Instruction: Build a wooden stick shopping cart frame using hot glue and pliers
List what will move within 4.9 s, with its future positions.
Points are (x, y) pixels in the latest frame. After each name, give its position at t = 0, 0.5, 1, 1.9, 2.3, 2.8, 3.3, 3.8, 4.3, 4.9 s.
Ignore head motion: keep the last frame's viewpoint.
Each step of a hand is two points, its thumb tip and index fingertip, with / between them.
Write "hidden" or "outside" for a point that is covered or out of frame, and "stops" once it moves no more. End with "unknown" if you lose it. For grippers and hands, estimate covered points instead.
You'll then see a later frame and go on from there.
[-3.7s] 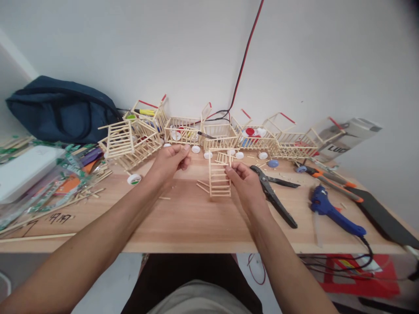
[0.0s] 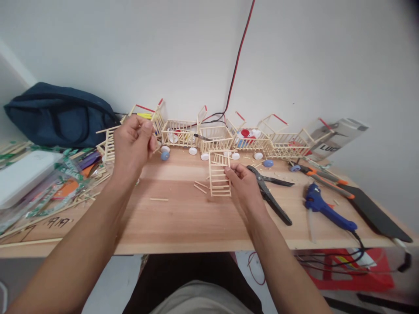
ladder-like wooden stick cart frame: (220, 176) (221, 175) (222, 174) (218, 179) (216, 180) (214, 182) (213, 184) stops
left hand: (155, 119)/(154, 133) (189, 159)/(183, 156) (186, 148)/(176, 159) (102, 181)/(95, 196) (98, 188)/(100, 182) (192, 159)/(195, 162) (209, 173)/(211, 169) (207, 171)/(208, 175) stops
right hand: (225, 167)/(226, 171) (227, 166)/(227, 171) (227, 166)/(228, 170) (223, 169)/(223, 172) (221, 170)/(223, 174) (219, 171)/(220, 175) (217, 172)/(216, 174) (215, 173)/(214, 176) (214, 173)/(214, 177) (213, 173)/(211, 176)

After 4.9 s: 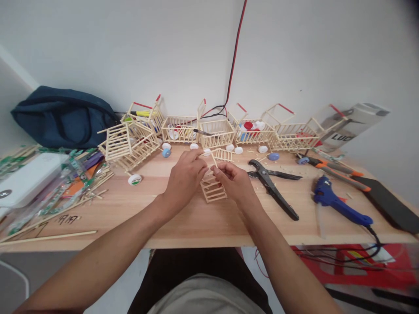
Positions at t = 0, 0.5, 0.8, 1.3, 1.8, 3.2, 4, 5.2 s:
ladder-like wooden stick cart frame: (211, 181) (210, 181) (210, 182) (211, 183) (213, 178) (213, 182) (207, 187) (204, 184)
left hand: (206, 167)/(206, 171) (206, 168)/(205, 172) (206, 168)/(204, 173) (205, 163)/(208, 167) (200, 156)/(199, 166) (200, 155)/(198, 158) (203, 162)/(206, 167) (202, 159)/(201, 165)
right hand: (214, 169)/(212, 172) (216, 168)/(210, 170) (215, 169)/(210, 172) (215, 169)/(211, 171) (220, 166)/(216, 167) (219, 167)/(213, 169) (216, 170)/(209, 175) (343, 210)/(345, 196)

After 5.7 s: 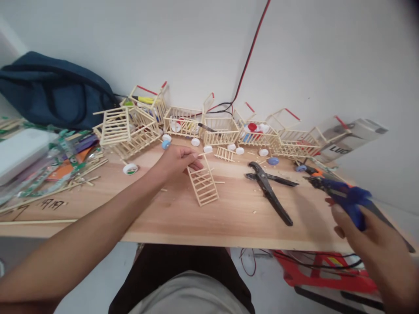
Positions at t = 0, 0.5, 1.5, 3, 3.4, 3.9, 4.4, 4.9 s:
blue hot glue gun: (347, 198) (251, 182) (238, 181) (240, 181) (241, 181) stops
left hand: (203, 155)/(202, 164) (198, 156)/(201, 164) stops
right hand: (327, 205)/(327, 208) (245, 197)/(243, 191) (236, 197)/(235, 193) (235, 196)/(238, 191) (235, 196)/(240, 193) (234, 196)/(238, 190) (234, 196)/(239, 191) (235, 196)/(241, 195)

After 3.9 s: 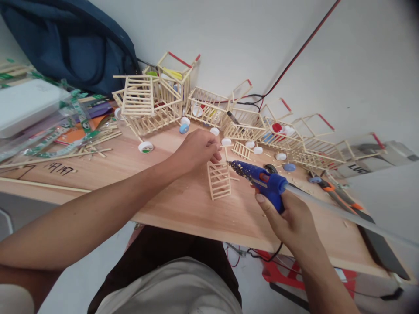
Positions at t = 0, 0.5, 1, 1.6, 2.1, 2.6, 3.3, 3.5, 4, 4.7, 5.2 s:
blue hot glue gun: (267, 181) (267, 182) (268, 182) (272, 181) (313, 176) (284, 186) (341, 206) (336, 222) (341, 223) (355, 226) (355, 226)
left hand: (217, 148)/(219, 156) (216, 148)/(219, 156) (216, 148)/(219, 155) (216, 148)/(219, 155) (216, 148)/(218, 155) (217, 148)/(219, 155) (219, 147)/(221, 152) (219, 146)/(221, 152) (224, 145)/(224, 152) (224, 144)/(226, 140) (222, 159)/(225, 158)
right hand: (256, 196)/(257, 190) (257, 196)/(257, 190) (257, 196)/(259, 195) (260, 197)/(258, 193) (294, 194)/(280, 192) (278, 202)/(270, 194) (333, 215)/(348, 203) (329, 228)/(336, 222) (299, 193)/(285, 187) (230, 170)/(229, 173) (232, 169)/(231, 172)

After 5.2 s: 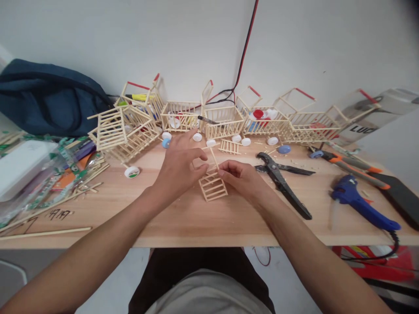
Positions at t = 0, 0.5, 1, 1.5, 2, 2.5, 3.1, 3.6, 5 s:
left hand: (205, 164)/(207, 162) (205, 164)/(206, 166) (204, 164)/(205, 166) (204, 163)/(205, 166) (203, 163)/(205, 166) (203, 150)/(205, 138) (203, 151)/(202, 163) (202, 153)/(204, 161) (205, 157)/(207, 165)
right hand: (216, 172)/(218, 175) (216, 172)/(217, 175) (214, 175)/(217, 177) (213, 175)/(216, 177) (213, 173)/(216, 178) (217, 169)/(219, 177) (222, 166)/(222, 175) (227, 167)/(217, 165) (226, 171)/(219, 173)

